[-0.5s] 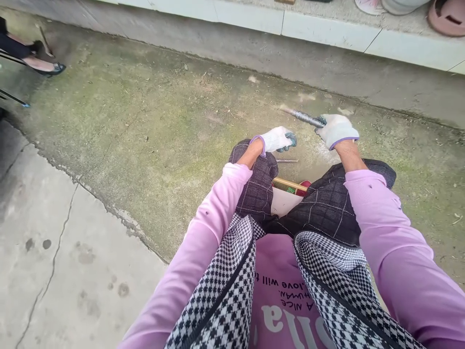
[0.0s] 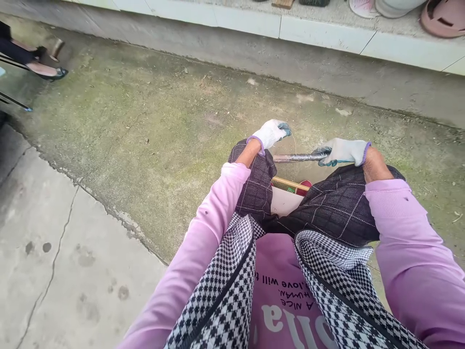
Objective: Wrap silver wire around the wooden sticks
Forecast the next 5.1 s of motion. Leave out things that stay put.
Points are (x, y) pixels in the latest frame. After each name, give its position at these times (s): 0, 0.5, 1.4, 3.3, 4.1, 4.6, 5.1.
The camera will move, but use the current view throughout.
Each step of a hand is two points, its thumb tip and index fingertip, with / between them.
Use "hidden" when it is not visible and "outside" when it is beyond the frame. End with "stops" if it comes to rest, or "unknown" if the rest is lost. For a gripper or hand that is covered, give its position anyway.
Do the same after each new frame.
wooden stick wrapped with silver wire: (304, 157) (295, 113) (305, 152) (310, 132) (310, 112) (299, 150) (310, 121)
left hand: (285, 135)/(290, 138) (288, 139)/(294, 143) (286, 140)/(290, 142) (287, 144)/(295, 144) (286, 148)/(295, 148) (286, 140)/(288, 144) (294, 146)/(298, 147)
right hand: (320, 164)/(317, 161) (296, 138)/(300, 130) (324, 157)/(321, 157) (310, 151)/(312, 143) (303, 129)/(309, 130) (310, 159)/(315, 156) (308, 143)/(309, 137)

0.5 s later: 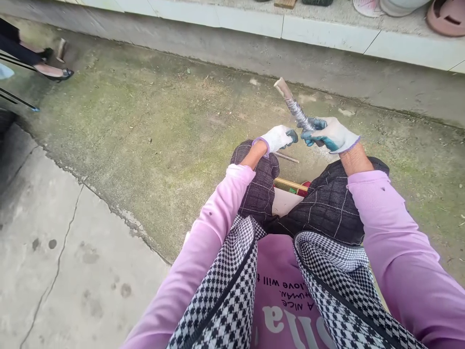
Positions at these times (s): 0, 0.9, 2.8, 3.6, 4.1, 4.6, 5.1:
wooden stick wrapped with silver wire: (297, 113) (308, 153) (312, 133) (312, 113) (301, 151) (313, 122) (357, 101)
right hand: (298, 139)/(302, 130) (326, 158)/(323, 158) (313, 152)/(315, 144) (306, 129)/(312, 131) (312, 160)/(318, 157) (310, 144)/(311, 137) (351, 101)/(341, 115)

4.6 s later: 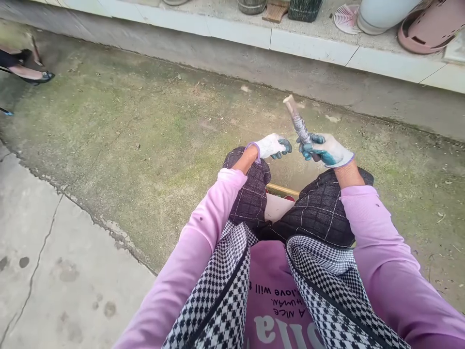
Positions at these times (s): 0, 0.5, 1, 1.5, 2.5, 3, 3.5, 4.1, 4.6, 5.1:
wooden stick wrapped with silver wire: (301, 129) (341, 110) (295, 145) (299, 161) (296, 153) (293, 127) (289, 134) (278, 127) (273, 117) (278, 122)
left hand: (286, 152)/(290, 153) (286, 146)/(290, 147) (284, 150)/(291, 150) (281, 140)/(283, 137) (278, 133)/(282, 133) (284, 151)/(289, 152) (287, 153)/(292, 151) (287, 131)/(284, 138) (280, 115)/(283, 118) (282, 129)/(279, 128)
right hand: (299, 150)/(300, 144) (336, 110)/(327, 122) (306, 153)/(306, 151) (309, 171)/(306, 167) (304, 169)/(303, 163) (297, 145)/(296, 140) (295, 146)/(292, 144) (282, 138)/(283, 131) (271, 136)/(270, 142) (304, 140)/(301, 142)

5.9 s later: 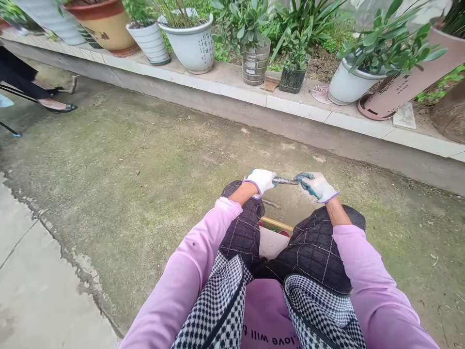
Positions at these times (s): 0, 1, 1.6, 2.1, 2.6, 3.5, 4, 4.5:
wooden stick wrapped with silver wire: (280, 180) (278, 183) (285, 154) (269, 161) (280, 157) (287, 147) (290, 142) hidden
left hand: (273, 187)/(274, 184) (270, 187)/(269, 185) (291, 158)/(286, 160) (280, 156)/(274, 157) unknown
right hand: (296, 179)/(294, 181) (285, 185)/(285, 185) (282, 166)/(282, 165) unknown

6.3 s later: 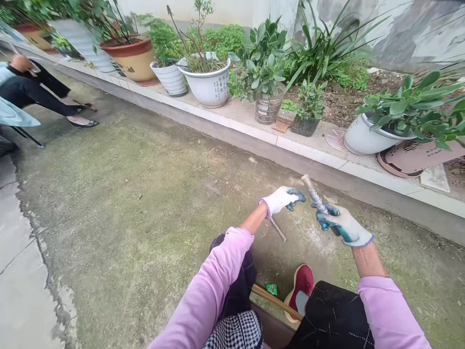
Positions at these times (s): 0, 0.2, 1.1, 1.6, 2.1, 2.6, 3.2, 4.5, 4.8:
wooden stick wrapped with silver wire: (319, 204) (325, 194) (303, 199) (295, 227) (303, 210) (306, 198) (302, 220) (304, 219) (320, 189)
left hand: (298, 199)/(303, 203) (301, 210)/(304, 213) (293, 214)/(292, 217) unknown
right hand: (314, 216)/(315, 211) (315, 206)/(318, 199) (300, 207)/(304, 208) (303, 239)/(304, 235) (303, 224)/(306, 217) (301, 204)/(304, 205) (314, 231)/(314, 229) (311, 229)/(312, 225) (314, 203)/(319, 201)

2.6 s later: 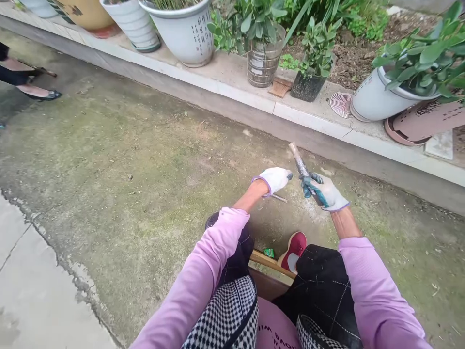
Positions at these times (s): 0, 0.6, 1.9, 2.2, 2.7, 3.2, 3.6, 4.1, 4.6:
wooden stick wrapped with silver wire: (303, 172) (298, 193) (301, 193) (318, 162) (317, 166) (315, 170) (306, 167) (293, 190) (293, 196)
right hand: (299, 179)/(301, 179) (310, 204)/(309, 201) (308, 203)/(308, 199) (312, 177)/(316, 174) unknown

